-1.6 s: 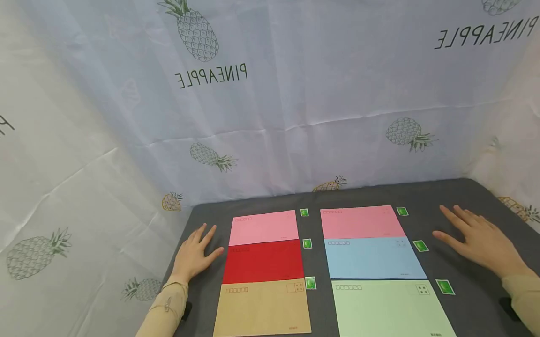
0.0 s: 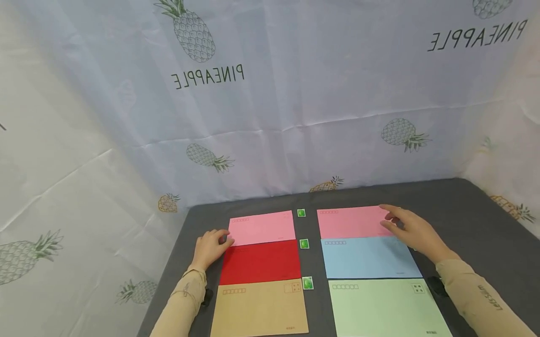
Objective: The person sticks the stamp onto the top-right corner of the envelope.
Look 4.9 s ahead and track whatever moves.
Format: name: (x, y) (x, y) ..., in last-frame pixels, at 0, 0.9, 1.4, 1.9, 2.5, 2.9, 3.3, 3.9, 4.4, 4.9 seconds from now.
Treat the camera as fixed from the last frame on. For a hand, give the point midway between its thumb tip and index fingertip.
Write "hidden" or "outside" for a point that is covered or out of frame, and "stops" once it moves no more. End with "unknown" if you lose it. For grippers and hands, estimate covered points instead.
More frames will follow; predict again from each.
right hand: (385, 218) (363, 220) (352, 222) (337, 221) (320, 217) (314, 214) (311, 212) (304, 212) stops

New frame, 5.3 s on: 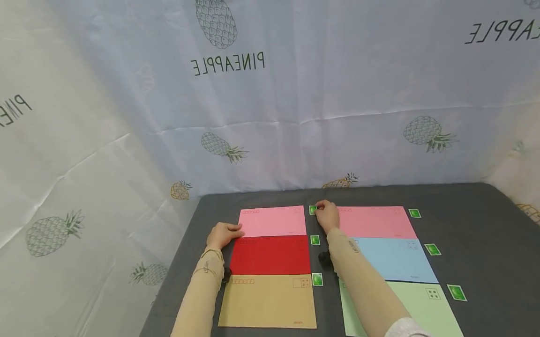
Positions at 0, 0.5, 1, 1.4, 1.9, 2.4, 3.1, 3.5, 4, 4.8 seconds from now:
green postage stamp: (313, 210) (312, 204) (297, 206) (293, 210) stops
right hand: (317, 209) (316, 205) (301, 204) (298, 208) (298, 211) stops

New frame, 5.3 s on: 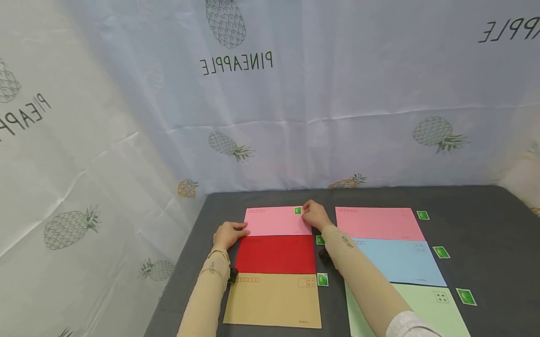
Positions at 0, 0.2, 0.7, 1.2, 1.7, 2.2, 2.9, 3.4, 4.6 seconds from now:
left hand: (246, 229) (246, 230) (247, 229) (262, 220) (294, 219) (323, 223) (340, 225) (344, 227) (345, 229)
right hand: (304, 214) (304, 214) (303, 213) (304, 209) (326, 210) (353, 213) (384, 209) (416, 209) (434, 217)

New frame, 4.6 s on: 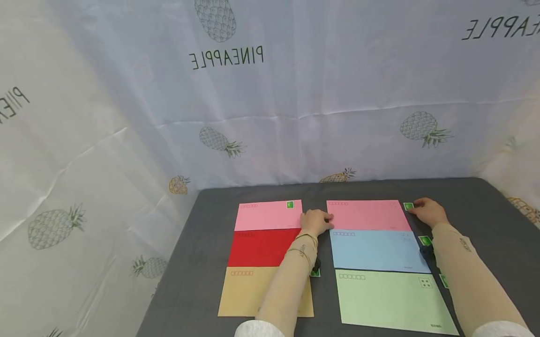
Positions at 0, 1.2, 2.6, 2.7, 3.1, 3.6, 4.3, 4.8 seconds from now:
green postage stamp: (408, 206) (409, 202) (386, 205) stops
right hand: (419, 209) (419, 207) (397, 207) (396, 207) (395, 208) stops

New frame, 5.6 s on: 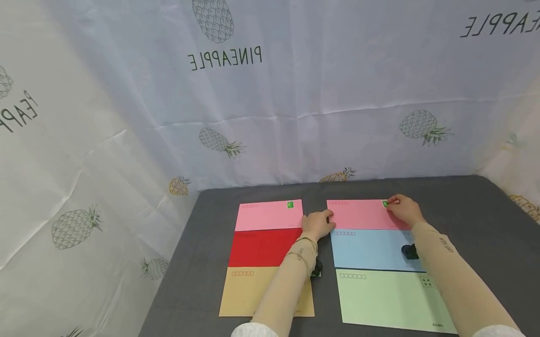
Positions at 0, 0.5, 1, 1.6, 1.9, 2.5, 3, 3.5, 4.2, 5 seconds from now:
left hand: (336, 220) (335, 217) (330, 215) (311, 217) (299, 219) (283, 228) (266, 237) (254, 246) (242, 254) (238, 256)
right hand: (392, 206) (392, 204) (383, 202) (358, 202) (346, 206) (326, 219) (319, 227) (317, 232) stops

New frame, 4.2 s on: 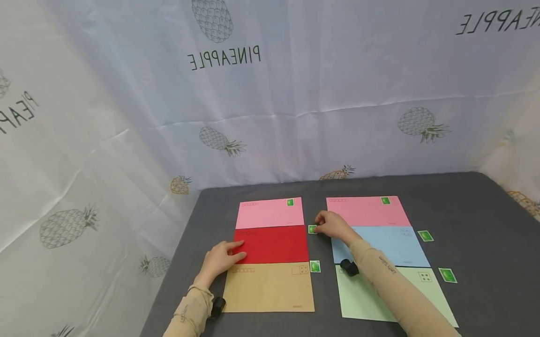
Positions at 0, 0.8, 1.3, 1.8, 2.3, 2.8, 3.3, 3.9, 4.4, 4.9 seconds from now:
green postage stamp: (312, 229) (312, 229) (313, 228) (303, 227) (294, 228) (291, 230) stops
right hand: (316, 229) (317, 232) (317, 228) (306, 225) (298, 225) (295, 227) (295, 229) (294, 230) stops

